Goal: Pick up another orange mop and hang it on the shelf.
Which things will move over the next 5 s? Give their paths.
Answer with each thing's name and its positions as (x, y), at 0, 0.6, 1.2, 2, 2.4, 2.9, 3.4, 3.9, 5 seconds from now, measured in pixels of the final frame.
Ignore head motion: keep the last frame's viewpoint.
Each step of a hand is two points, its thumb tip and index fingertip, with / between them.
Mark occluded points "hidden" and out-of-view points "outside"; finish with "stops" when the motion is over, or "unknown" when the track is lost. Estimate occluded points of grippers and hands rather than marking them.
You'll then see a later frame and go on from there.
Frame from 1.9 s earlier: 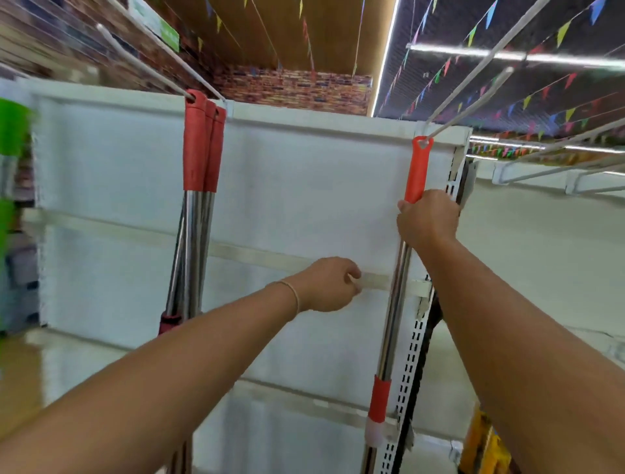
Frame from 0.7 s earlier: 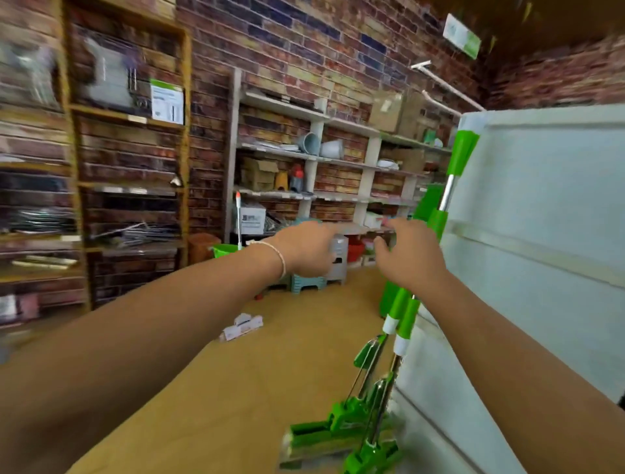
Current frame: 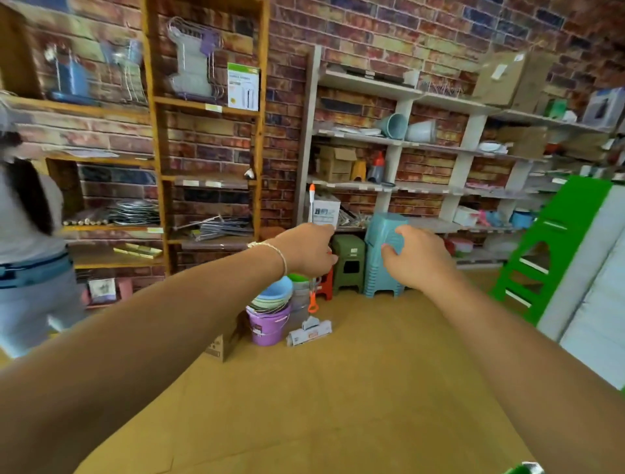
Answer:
mop with orange and white handle: (312, 266) (312, 266) (312, 266) (312, 266) (312, 266) (312, 266) (308, 265) (307, 273) (315, 279)
left hand: (337, 253)/(328, 236) (318, 220)/(314, 213) (308, 194)/(307, 188) (327, 189)/(323, 187) (322, 194)/(317, 193) (311, 198)/(308, 198) (311, 205)/(307, 207) (318, 211)/(317, 213) (327, 220)/(324, 224)
right hand: (383, 240)/(398, 231) (347, 211)/(359, 204) (329, 189)/(341, 187) (344, 180)/(351, 177) (336, 186)/(340, 185) (320, 189)/(323, 190) (311, 195)/(312, 196) (315, 197)/(314, 198) (327, 203)/(324, 207)

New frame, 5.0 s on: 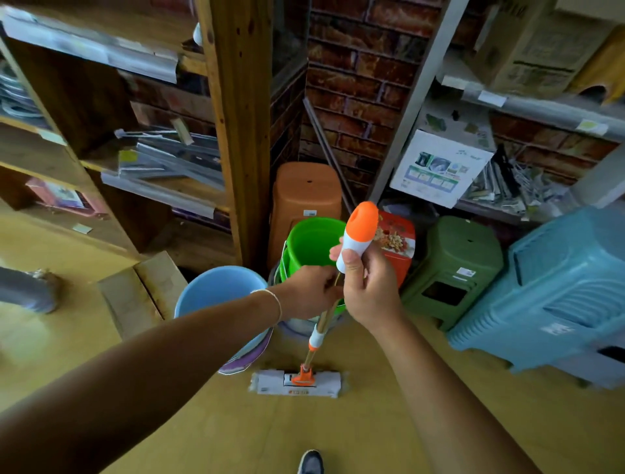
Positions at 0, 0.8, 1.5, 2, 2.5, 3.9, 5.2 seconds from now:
mop with orange and white handle: (316, 339) (310, 369) (142, 463) outside outside hidden hidden
left hand: (341, 288)/(329, 294) (370, 301)/(335, 303) outside unknown
right hand: (348, 247)/(337, 248) (365, 228)/(352, 242) unknown

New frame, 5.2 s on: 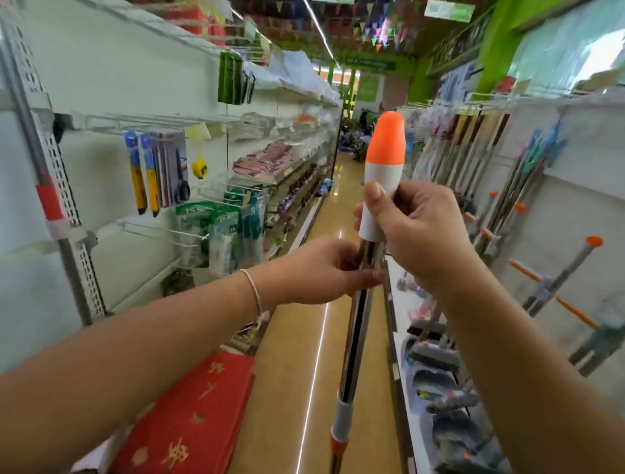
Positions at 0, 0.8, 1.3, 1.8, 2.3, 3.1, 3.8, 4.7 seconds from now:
mop with orange and white handle: (342, 420) (253, 242) (223, 215) (173, 201) (182, 174) (169, 140) (153, 168) (116, 180)
left hand: (387, 271)/(369, 281) (256, 172)/(240, 188) (201, 137)/(186, 155) (145, 102)/(136, 116) (143, 70)/(139, 80) (125, 35)/(123, 46) (93, 35)/(95, 50) (51, 40)/(54, 65)
right hand: (365, 180)/(363, 207) (231, 120)/(234, 139) (174, 90)/(181, 110) (114, 54)/(130, 76) (116, 12)/(129, 33) outside outside outside

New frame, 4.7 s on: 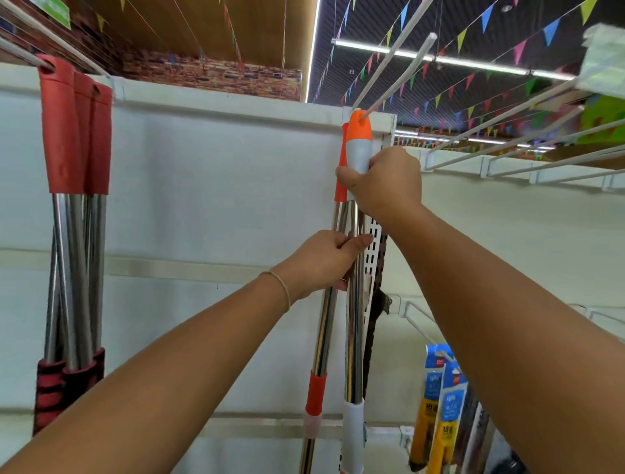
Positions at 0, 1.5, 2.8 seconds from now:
mop with orange and white handle: (353, 435) (350, 435) (352, 417)
left hand: (369, 232)/(357, 260) (361, 353)/(352, 347) outside
right hand: (338, 166)/(363, 174) (344, 262)/(354, 292) (345, 448)/(348, 440)

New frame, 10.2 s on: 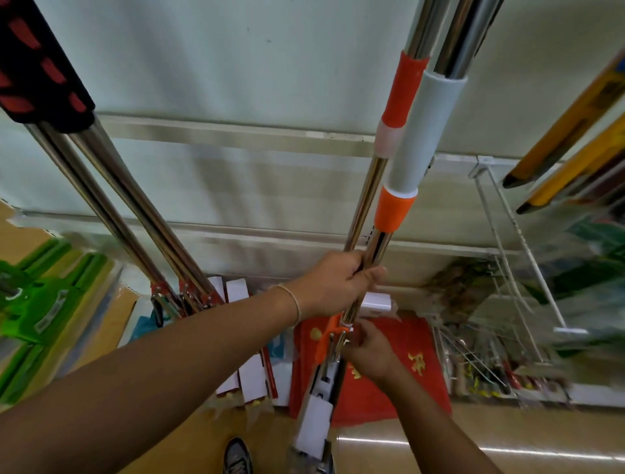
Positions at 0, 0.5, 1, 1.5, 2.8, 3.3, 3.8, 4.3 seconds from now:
mop with orange and white handle: (422, 139) (416, 137) (418, 136) (406, 119) (404, 108) (400, 99) (399, 106) (408, 108)
left hand: (382, 267)/(376, 279) (382, 257)/(374, 269) (397, 257)/(374, 274) (383, 230)/(366, 240) (388, 209)/(365, 224) (380, 204)/(363, 215) (384, 207)/(368, 216) (359, 223)/(350, 216)
right hand: (343, 350)/(342, 333) (330, 323)/(340, 325) (345, 323)/(348, 330) (336, 305)/(337, 286) (350, 256)/(357, 261) (351, 237)/(352, 246) (353, 239)/(352, 247) (348, 248)/(355, 269)

